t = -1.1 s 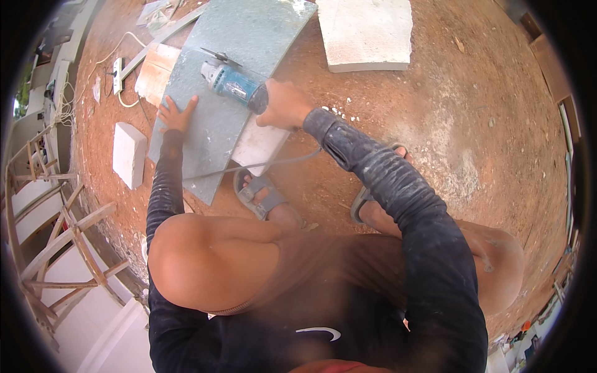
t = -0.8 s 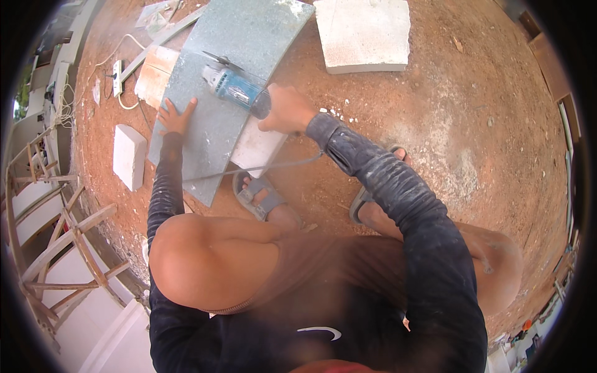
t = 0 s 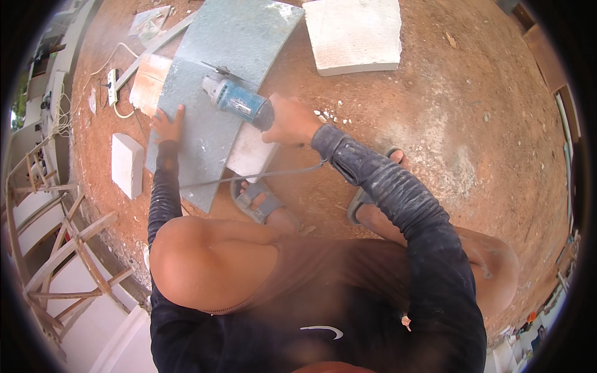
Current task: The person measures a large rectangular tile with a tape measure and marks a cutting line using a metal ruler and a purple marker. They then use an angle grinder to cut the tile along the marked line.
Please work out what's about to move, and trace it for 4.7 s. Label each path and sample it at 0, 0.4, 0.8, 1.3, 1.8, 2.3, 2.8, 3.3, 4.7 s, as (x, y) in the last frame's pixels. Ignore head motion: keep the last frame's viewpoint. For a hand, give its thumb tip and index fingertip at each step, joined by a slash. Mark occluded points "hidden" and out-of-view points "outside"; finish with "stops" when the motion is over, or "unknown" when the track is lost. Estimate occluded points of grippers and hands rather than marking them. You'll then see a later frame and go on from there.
blue angle grinder: (237, 100) (241, 102) (246, 104) (252, 105) (257, 108) (267, 110) (184, 108) (187, 104) (162, 77)
right hand: (268, 136)/(278, 110) (274, 137)/(282, 113) (279, 139)/(287, 115) (280, 142)/(292, 116) (288, 147)/(298, 120) (295, 152)/(304, 118) (225, 143)/(232, 114) (210, 137)/(216, 112) (189, 102)/(198, 77)

